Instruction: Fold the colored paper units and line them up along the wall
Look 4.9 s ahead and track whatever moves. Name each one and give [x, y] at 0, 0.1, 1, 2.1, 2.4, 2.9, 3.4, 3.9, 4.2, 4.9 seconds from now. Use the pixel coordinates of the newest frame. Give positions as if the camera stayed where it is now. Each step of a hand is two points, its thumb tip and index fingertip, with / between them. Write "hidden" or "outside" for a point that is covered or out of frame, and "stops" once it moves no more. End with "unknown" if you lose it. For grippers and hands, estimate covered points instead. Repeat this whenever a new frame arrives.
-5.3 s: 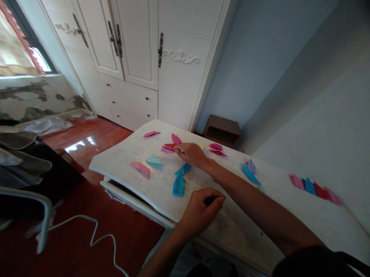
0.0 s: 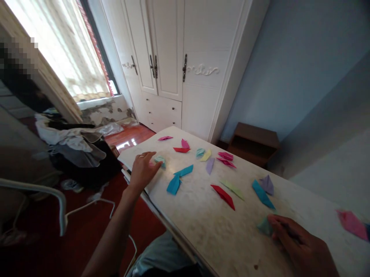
light blue paper boat: [160, 161] [161, 162] [177, 159] [227, 178] [234, 191] [257, 226] [260, 216] [354, 212] outside outside
left hand: [161, 161]/[156, 153] [164, 166]/[159, 153] [178, 158]/[174, 165] [231, 182]/[221, 182] [234, 190]/[229, 191] [269, 203]/[258, 226] [272, 213]/[257, 205] [366, 200]/[339, 201] outside outside
right hand: [271, 222]/[268, 222] [270, 225]/[267, 223] [266, 225]/[261, 224] [263, 229]/[258, 228] [261, 230]/[256, 228] [272, 235]/[254, 229] [269, 225]/[264, 227] [289, 213]/[279, 211] [271, 214]/[270, 219] [263, 217]/[264, 221]

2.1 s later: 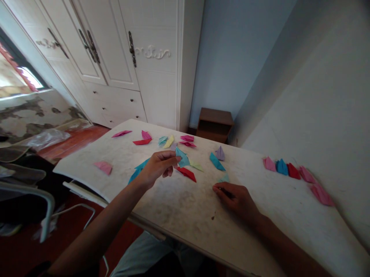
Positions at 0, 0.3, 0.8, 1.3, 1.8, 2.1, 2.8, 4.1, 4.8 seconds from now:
light blue paper boat: [182, 158] [189, 167] [206, 189] [211, 181] [259, 155] [295, 173] [302, 190] [306, 189] [298, 187]
left hand: [184, 159]/[178, 163] [187, 167]/[185, 168] [212, 168]/[208, 189] [218, 175]/[210, 173] [265, 146]/[255, 151] [305, 166]/[301, 165] [297, 200]/[297, 196] [303, 212]/[302, 196] [308, 211]/[307, 195]
right hand: [216, 190]/[213, 191] [214, 192]/[212, 192] [219, 192]/[209, 193] [217, 186]/[216, 189] [232, 171]/[226, 173] [221, 177]/[222, 180] [217, 181]/[219, 184] [214, 188]/[211, 178] [214, 188]/[213, 180]

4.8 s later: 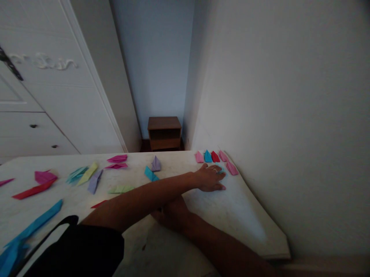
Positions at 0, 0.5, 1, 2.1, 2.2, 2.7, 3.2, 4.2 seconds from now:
light blue paper boat: [77, 175] [77, 175] [77, 175] [77, 175] [77, 175] [77, 175] [71, 181] [30, 237]
left hand: [225, 189]/[225, 175] [223, 186]/[222, 171] [179, 205]/[181, 195] [71, 254]/[86, 259] [70, 255]/[84, 261] [65, 259]/[81, 264] [62, 259]/[78, 262] [3, 256]/[35, 252]
right hand: [150, 209]/[150, 200] [148, 213]/[149, 207] [159, 203]/[155, 203] [123, 170]/[124, 168] [121, 170]/[122, 170] [97, 177]/[97, 169] [67, 182]/[74, 183] [19, 228]/[39, 219]

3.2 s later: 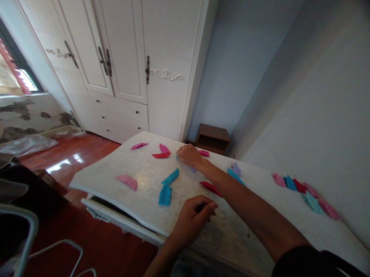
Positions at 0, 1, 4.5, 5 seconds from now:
light blue paper boat: [178, 155] [195, 182] [300, 194] [301, 197]
left hand: [216, 204]/[216, 212] [195, 186]/[194, 192] unknown
right hand: [179, 156]/[179, 158] [200, 173]/[196, 173] [297, 209]/[294, 205] [298, 209]/[295, 204]

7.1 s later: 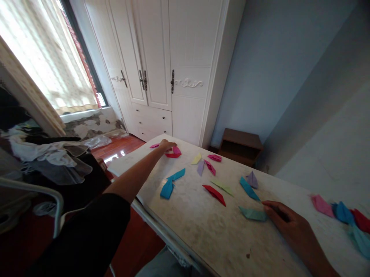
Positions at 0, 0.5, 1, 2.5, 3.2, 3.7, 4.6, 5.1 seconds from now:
magenta paper boat: [176, 150] [178, 149] [194, 149] [263, 199] [287, 188] [329, 223] [341, 231] [342, 231]
left hand: [176, 146]/[172, 148] [177, 144]/[174, 145] [192, 145]/[190, 146] [266, 204]/[259, 198] [285, 188]/[275, 176] [324, 218]/[324, 216] [333, 234]/[323, 229] [329, 229]/[330, 228]
right hand: [265, 207]/[262, 204] [265, 206]/[261, 204] [265, 205]/[261, 203] [262, 208]/[259, 214] [257, 213]/[249, 220] [247, 225]/[243, 224] [241, 226]/[241, 227] [242, 226]/[241, 227]

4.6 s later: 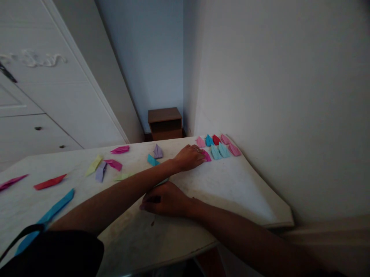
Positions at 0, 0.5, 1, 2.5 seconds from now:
magenta paper boat: [206, 156] [207, 155] [206, 154] [187, 163]
left hand: [204, 160]/[202, 160] [203, 159]/[205, 157] [206, 163]/[207, 159] [100, 231]/[89, 244]
right hand: [141, 209]/[145, 208] [142, 209]/[144, 209] [142, 210]/[145, 210] [155, 180]/[159, 179]

